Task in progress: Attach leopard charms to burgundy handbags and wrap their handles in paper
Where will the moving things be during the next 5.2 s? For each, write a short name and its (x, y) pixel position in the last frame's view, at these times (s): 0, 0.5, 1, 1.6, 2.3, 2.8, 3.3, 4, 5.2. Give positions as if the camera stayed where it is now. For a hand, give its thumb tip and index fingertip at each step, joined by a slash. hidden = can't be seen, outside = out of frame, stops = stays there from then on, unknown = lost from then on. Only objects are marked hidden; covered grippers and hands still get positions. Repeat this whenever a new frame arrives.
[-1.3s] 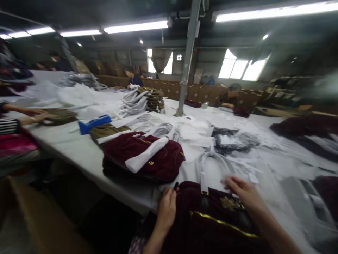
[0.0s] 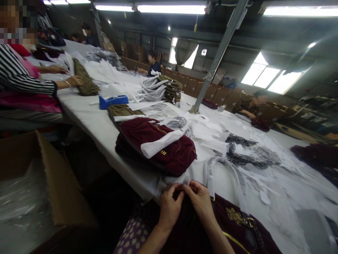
burgundy handbag with gold charm and wrapped handles: (217, 229) (215, 224) (215, 224) (214, 221) stops
left hand: (182, 191)/(181, 185) (180, 187)/(181, 186) (181, 190)/(179, 179) (179, 187)/(180, 188) (180, 187)/(180, 190) (180, 188)/(181, 189) (183, 189)/(184, 191) (183, 190)/(184, 189) (182, 191)/(184, 193)
right hand: (185, 186)/(183, 182) (183, 192)/(182, 184) (185, 187)/(183, 180) (184, 187)/(182, 181) (185, 187)/(184, 179) (185, 187)/(183, 185) (186, 186)/(185, 189) stops

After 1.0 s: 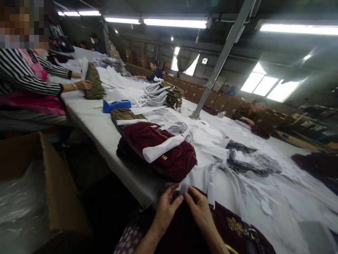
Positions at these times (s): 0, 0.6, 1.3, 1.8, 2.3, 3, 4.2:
left hand: (181, 196)/(180, 185) (179, 193)/(180, 195) (180, 193)/(180, 197) (181, 194)/(181, 196) (183, 196)/(184, 198) (184, 197)/(184, 196) (182, 197)/(184, 200)
right hand: (185, 193)/(183, 186) (184, 194)/(182, 187) (186, 193)/(184, 185) (185, 193)/(183, 191) (186, 192)/(185, 196) stops

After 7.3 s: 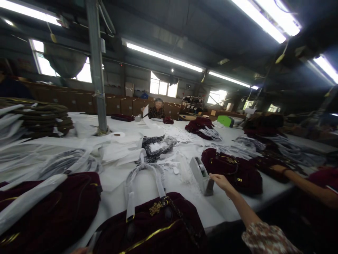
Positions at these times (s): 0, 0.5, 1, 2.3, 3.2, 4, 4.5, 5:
burgundy handbag with gold charm and wrapped handles: hidden hidden hidden (150, 231) (149, 229) (153, 230) (156, 234) (156, 242)
small white wrapping paper: hidden hidden hidden (90, 242) (86, 247) (85, 244) (83, 253) (89, 242)
strip of clear tape: (208, 174) (211, 178) (212, 191) (84, 252) hidden hidden hidden hidden
right hand: (211, 175)/(210, 178) (213, 178)/(212, 181) (214, 190)/(214, 195) (84, 250)/(92, 253) (90, 248)/outside outside/(75, 253) (88, 253)/outside (125, 213)/(121, 207)

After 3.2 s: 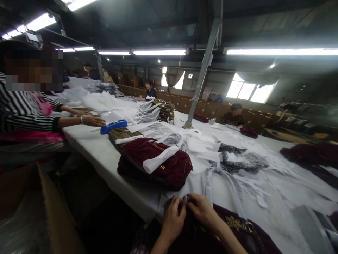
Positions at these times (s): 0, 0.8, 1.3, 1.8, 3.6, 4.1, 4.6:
burgundy handbag with gold charm and wrapped handles: (219, 233) (224, 238) (227, 246) (224, 253) (218, 227) (222, 231) (229, 238)
small white wrapping paper: hidden hidden hidden hidden hidden (261, 194) (265, 206)
left hand: (183, 204)/(185, 206) (182, 205)/(184, 205) (182, 204)/(180, 196) (185, 204)/(183, 200) unknown
right hand: (190, 203)/(188, 206) (187, 203)/(184, 199) (189, 205)/(186, 203) (214, 201)/(210, 193) (260, 196)/(255, 198) (258, 197)/(255, 200) (268, 205)/(263, 205)

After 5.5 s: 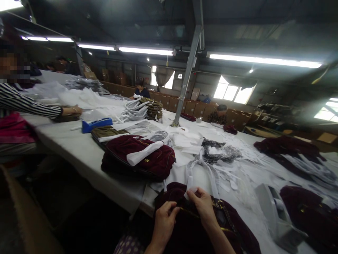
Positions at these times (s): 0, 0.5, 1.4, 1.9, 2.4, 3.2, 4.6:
small white wrapping paper: (190, 193) (186, 192) (178, 200) (176, 199) (177, 200) (178, 200) (181, 198)
left hand: (178, 206)/(179, 207) (177, 207)/(179, 207) (176, 204)/(176, 201) (176, 203)/(175, 208) (176, 204)/(177, 209) (176, 205)/(177, 208) (176, 217)/(182, 206)
right hand: (189, 190)/(188, 192) (185, 191)/(183, 192) (180, 207)/(178, 186) (178, 204)/(174, 202) (177, 206)/(175, 201) (177, 203)/(176, 206) (177, 199)/(179, 204)

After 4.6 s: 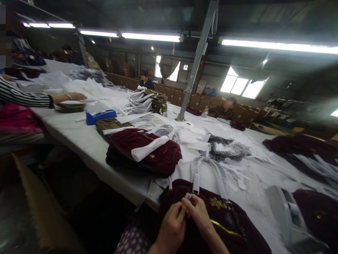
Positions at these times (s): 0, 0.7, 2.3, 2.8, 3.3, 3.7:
strip of clear tape: hidden hidden (305, 225) (316, 252) outside (190, 210)
left hand: (182, 217)/(189, 206) (188, 208)/(187, 212) unknown
right hand: (184, 198)/(185, 203) (189, 202)/(187, 206) (314, 230)/(309, 232) (321, 252)/outside outside (196, 217)/(193, 222)

